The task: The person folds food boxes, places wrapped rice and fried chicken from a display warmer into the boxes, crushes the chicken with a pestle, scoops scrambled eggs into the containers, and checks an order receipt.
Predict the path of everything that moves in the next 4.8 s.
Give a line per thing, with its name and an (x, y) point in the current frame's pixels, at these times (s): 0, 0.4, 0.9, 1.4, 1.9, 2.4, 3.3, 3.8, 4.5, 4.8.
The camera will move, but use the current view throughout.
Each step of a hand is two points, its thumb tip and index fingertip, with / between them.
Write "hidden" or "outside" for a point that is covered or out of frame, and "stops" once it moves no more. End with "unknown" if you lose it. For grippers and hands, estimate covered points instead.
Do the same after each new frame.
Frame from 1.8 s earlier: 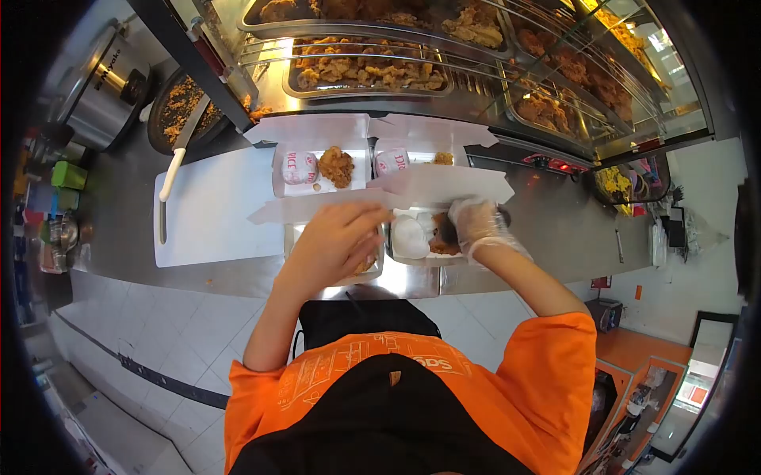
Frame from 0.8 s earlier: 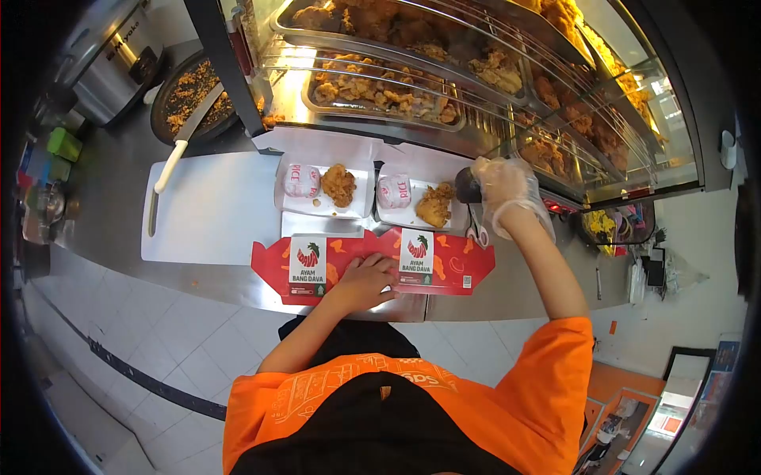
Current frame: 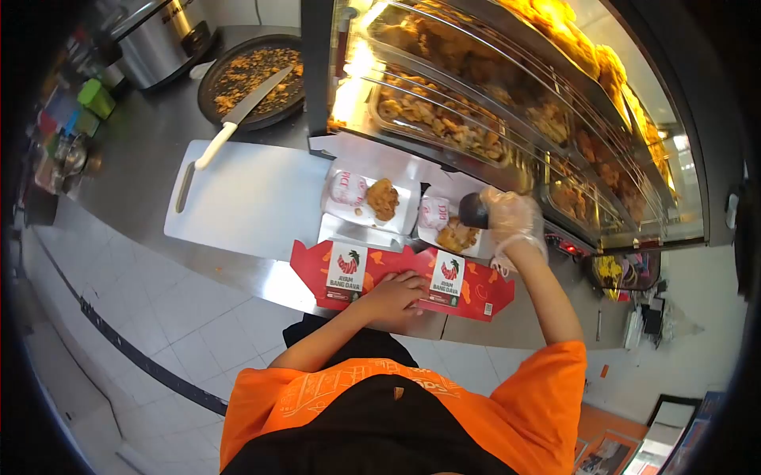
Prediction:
black stone pestle: (478, 210) (399, 192) (390, 185) (400, 188) (397, 209) (364, 180) (259, 98) stops
red paper meal box: (351, 277) (355, 275) (360, 274) (363, 274) (358, 272) (345, 275) (342, 274) (342, 274) (359, 284) (362, 293)
red paper meal box: (459, 285) (457, 283) (456, 284) (451, 284) (445, 292) (464, 292) stops
left hand: (418, 314)/(426, 297) (411, 313)/(420, 299) (406, 313)/(416, 303) (400, 315)/(409, 307) (400, 314)/(410, 309) (319, 291)/(329, 280) (204, 180)/(181, 134) (208, 124)/(182, 99) (242, 60)/(230, 54) (266, 269)/(276, 269)
right hand: (491, 213)/(490, 202) (404, 201)/(402, 181) (396, 186)/(393, 171) (399, 190)/(395, 176) (395, 195)/(400, 186) (349, 219)/(348, 197) (221, 121)/(254, 107) (181, 146)/(209, 116) (336, 312)/(341, 305) (387, 318)/(406, 307)

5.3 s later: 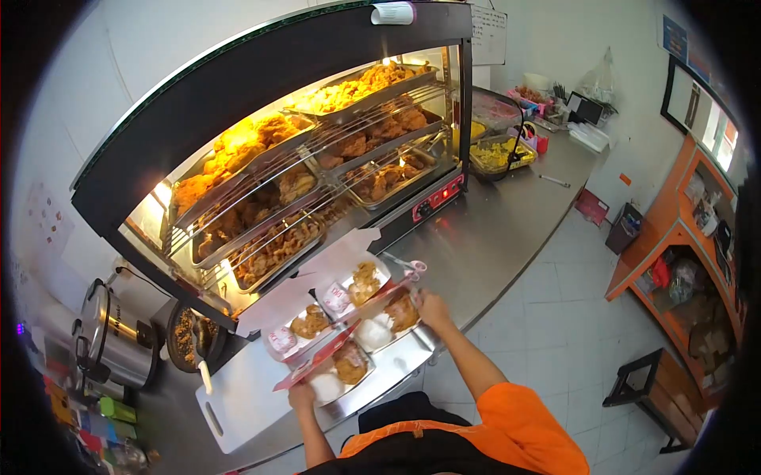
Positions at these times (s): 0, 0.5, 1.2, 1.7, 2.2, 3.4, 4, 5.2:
red paper meal box: (333, 370) (370, 353) (492, 204) (488, 194) stops
red paper meal box: (388, 318) (431, 291) (520, 189) stops
order receipt with purple edge: (392, 14) (392, 14) (392, 14) (392, 14) hidden (566, 99) (538, 144) (533, 135)
black serving scoop: hidden hidden (515, 157) (515, 157) (515, 157) (515, 157) (513, 157) (498, 148)
left hand: (305, 376)/(301, 380) (338, 358)/(330, 350) (469, 196)/(466, 209) (327, 15)/(290, 21) (490, 84)/(484, 85) (562, 130)/(552, 128) (529, 163)/(528, 166) (524, 160)/(520, 162)
right hand: (416, 298)/(421, 294) (460, 266)/(460, 269) (532, 167)/(532, 175) (536, 168)/(534, 170) (550, 152)/(550, 149) (561, 132)/(552, 120) (521, 157)/(511, 151) (510, 150)/(498, 147)

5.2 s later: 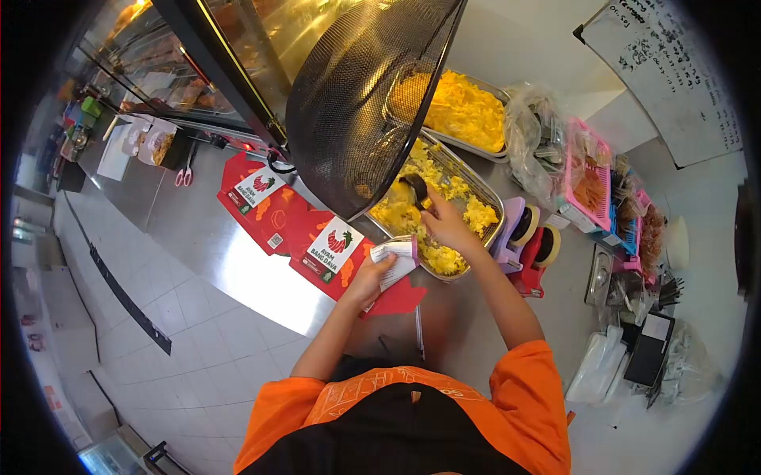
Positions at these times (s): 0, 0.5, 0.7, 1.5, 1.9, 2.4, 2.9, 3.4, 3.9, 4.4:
red paper meal box: (345, 261) (345, 261) (345, 261) (345, 261) (345, 261) (345, 261) (345, 261) (345, 261) (345, 261) (356, 271)
order receipt with purple edge: (396, 260) (399, 259) (399, 262) (413, 269) (429, 268) (431, 274) (442, 267) (448, 263) (450, 304) (356, 232)
black serving scoop: (414, 189) (435, 213) (437, 207) (444, 220) (455, 255) (462, 228) (466, 253) (468, 243) (476, 206) (468, 257)
left hand: (393, 253)/(398, 246) (396, 258)/(402, 251) (396, 258)/(401, 250) (409, 264)/(415, 255) (420, 263)/(427, 255) (422, 265)/(427, 257) (424, 256)/(430, 247) (430, 254)/(436, 243) (432, 299)/(439, 285) (351, 243)/(358, 230)
right hand: (423, 216)/(424, 187) (451, 239)/(443, 206) (455, 229)/(443, 201) (466, 238)/(450, 212) (469, 266)/(463, 245) (471, 233)/(462, 222) (488, 264)/(471, 241) (487, 239)/(473, 235) (500, 215)/(500, 224) (501, 273)/(488, 274)

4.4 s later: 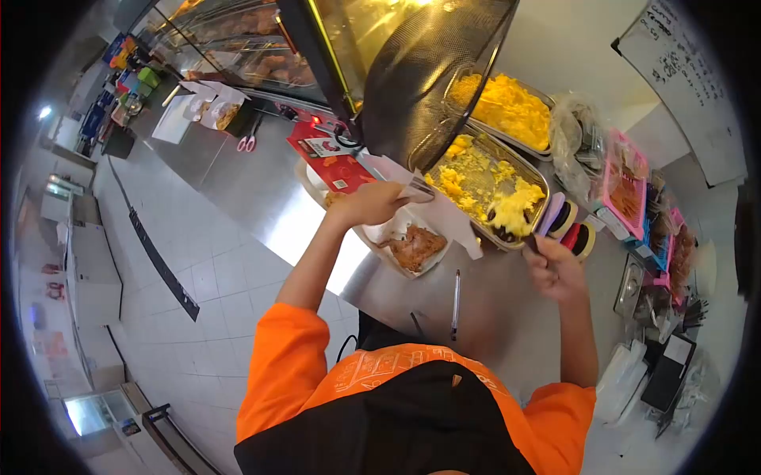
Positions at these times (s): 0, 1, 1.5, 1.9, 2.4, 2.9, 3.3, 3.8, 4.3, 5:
red paper meal box: (407, 237) (340, 194) (340, 194) (410, 227) (398, 229) stops
order receipt with purple edge: (415, 191) (322, 202) (390, 185) (467, 228) (479, 237) (485, 236) (485, 237) (479, 239) stops
black serving scoop: (511, 222) (459, 250) (436, 261) (536, 239) (527, 188) (523, 203) (517, 228) (513, 224) (546, 138) (535, 137)
left hand: (409, 203)/(415, 194) (289, 171)/(344, 164) (373, 181)/(409, 177) (477, 235)/(463, 243) (476, 213)/(486, 225) (481, 211)/(496, 223) (482, 214)/(497, 227) (477, 218)/(491, 228) (468, 218)/(483, 228) (468, 216)/(482, 227)
right hand: (539, 241)/(528, 241) (387, 234)/(406, 217) (433, 263)/(439, 245) (546, 261)/(547, 246) (528, 204)/(532, 185) (536, 219)/(535, 198) (532, 236)/(528, 221) (531, 220)/(523, 223) (551, 142)/(548, 139) (541, 139)/(545, 147)

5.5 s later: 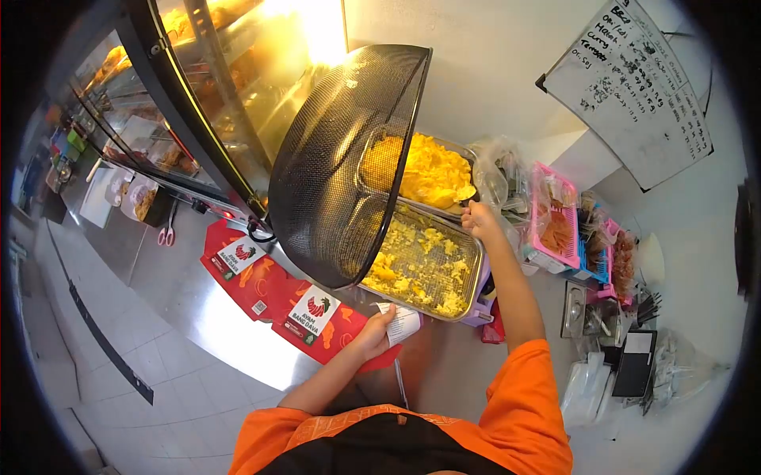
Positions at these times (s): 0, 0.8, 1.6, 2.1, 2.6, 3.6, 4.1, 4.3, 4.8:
red paper meal box: (247, 271) (247, 271) (247, 271) (247, 271) (247, 271) (263, 293) (268, 291) (279, 308) (460, 360)
red paper meal box: (326, 324) (326, 324) (332, 333) (332, 331) (332, 331) (332, 331) (339, 331) (361, 345) (521, 374)
order receipt with purple edge: (402, 323) (398, 325) (307, 298) (153, 257) (196, 267) (222, 263) (224, 258) (228, 274) (430, 330)
black serving scoop: (467, 196) (462, 199) (427, 251) (277, 323) (278, 252) (443, 266) (424, 254) stops
left hand: (391, 304)/(409, 310) (389, 308)/(404, 312) (308, 318)/(317, 300) (140, 258)/(160, 246) (192, 269)/(206, 265) (228, 270)/(232, 272) (232, 264)/(226, 273) (239, 281)/(233, 288) (428, 344)/(424, 349)
right hand: (467, 200)/(464, 198) (467, 202)/(463, 206) (460, 284)/(456, 291) (284, 345)/(290, 353) (273, 287)/(259, 260) (451, 288)/(452, 291) (383, 343)/(388, 342) (413, 360)/(412, 364) (541, 383)/(537, 384)

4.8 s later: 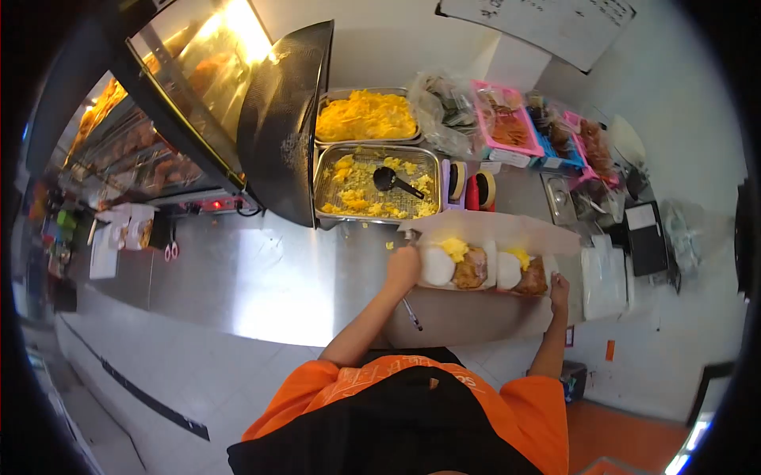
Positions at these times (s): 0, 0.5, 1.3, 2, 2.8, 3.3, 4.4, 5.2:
order receipt with purple edge: (411, 237) (313, 281) (443, 230) (456, 191) (371, 137) (380, 142) (483, 202) (457, 213)
small green sauce packet: hidden hidden hidden hidden hidden (455, 123) (554, 245) (544, 242)
small green sauce packet: hidden hidden hidden hidden hidden (452, 120) (565, 241) (507, 233)
left hand: (414, 251)/(413, 258) (305, 272)/(315, 274) (442, 216)/(439, 212) (434, 174)/(454, 172) (352, 124)/(381, 118) (361, 126)/(394, 119) (488, 207)/(488, 209) (453, 213)/(451, 213)
right hand: (551, 274)/(549, 278) (391, 260)/(387, 252) (580, 399)/(581, 392) (579, 154)/(575, 146) (458, 117)/(453, 113) (449, 125)/(448, 121) (569, 241)/(571, 231) (607, 198)/(607, 196)

